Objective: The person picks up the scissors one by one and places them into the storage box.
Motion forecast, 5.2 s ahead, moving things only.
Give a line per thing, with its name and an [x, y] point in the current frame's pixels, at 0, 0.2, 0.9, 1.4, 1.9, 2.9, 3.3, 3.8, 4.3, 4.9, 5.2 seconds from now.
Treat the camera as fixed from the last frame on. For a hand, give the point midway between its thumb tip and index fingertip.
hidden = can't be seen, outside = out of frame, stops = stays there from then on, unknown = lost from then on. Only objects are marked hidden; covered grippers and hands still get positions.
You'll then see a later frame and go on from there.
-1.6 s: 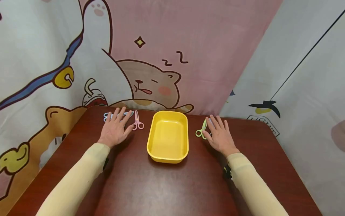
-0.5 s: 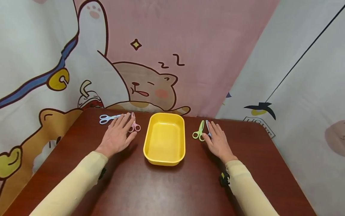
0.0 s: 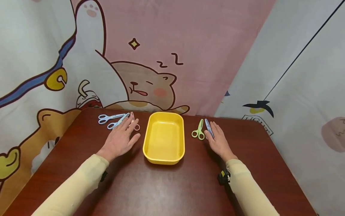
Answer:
left hand: [142, 127] [144, 129] [147, 136] [150, 139] [152, 143] [155, 146] stops

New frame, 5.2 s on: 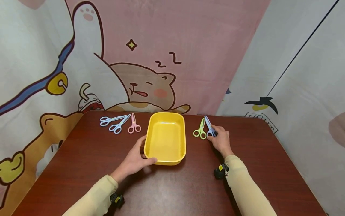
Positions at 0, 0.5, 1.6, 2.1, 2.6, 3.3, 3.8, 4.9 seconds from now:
light blue scissors: [210, 128] [210, 128] [212, 128] [212, 127] [211, 127] [210, 125] [208, 124] [204, 123]
right hand: [214, 131] [214, 131] [218, 130] [216, 129] [216, 129] [214, 127] [212, 127] [208, 125]

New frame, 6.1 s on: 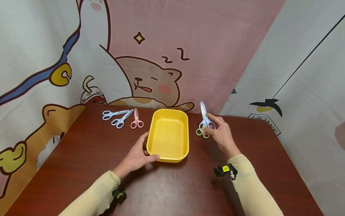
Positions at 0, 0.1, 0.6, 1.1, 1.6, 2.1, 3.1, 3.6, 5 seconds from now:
light blue scissors: [205, 119] [205, 119] [202, 118] [198, 117] [194, 117] [190, 117] [183, 119] [180, 120] [172, 121]
right hand: [209, 121] [209, 121] [206, 120] [201, 120] [197, 119] [194, 120] [186, 121] [183, 121] [175, 124]

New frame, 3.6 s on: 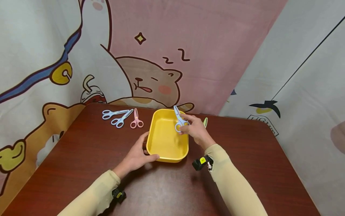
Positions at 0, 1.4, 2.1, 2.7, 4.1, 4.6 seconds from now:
light blue scissors: [180, 120] [172, 122] [169, 124] [167, 125] [161, 130] [159, 132]
right hand: [183, 122] [175, 124] [172, 125] [169, 126] [164, 132] [163, 132]

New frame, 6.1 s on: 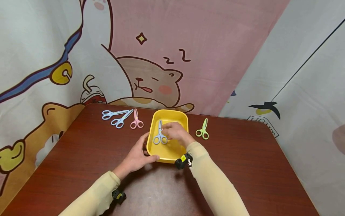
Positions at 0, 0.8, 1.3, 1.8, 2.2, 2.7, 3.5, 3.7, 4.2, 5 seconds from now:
right hand: [165, 129] [166, 127] [168, 127] [174, 125] [178, 123] [184, 122] [196, 122] [199, 122] [204, 123] [209, 127]

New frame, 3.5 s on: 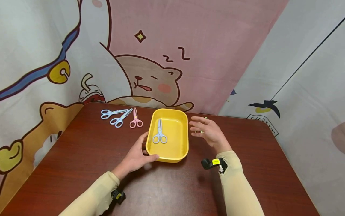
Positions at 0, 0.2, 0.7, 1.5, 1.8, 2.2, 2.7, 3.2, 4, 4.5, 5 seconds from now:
right hand: [196, 121] [198, 121] [204, 122] [209, 126] [209, 126] [208, 127] [204, 128] [202, 129] stops

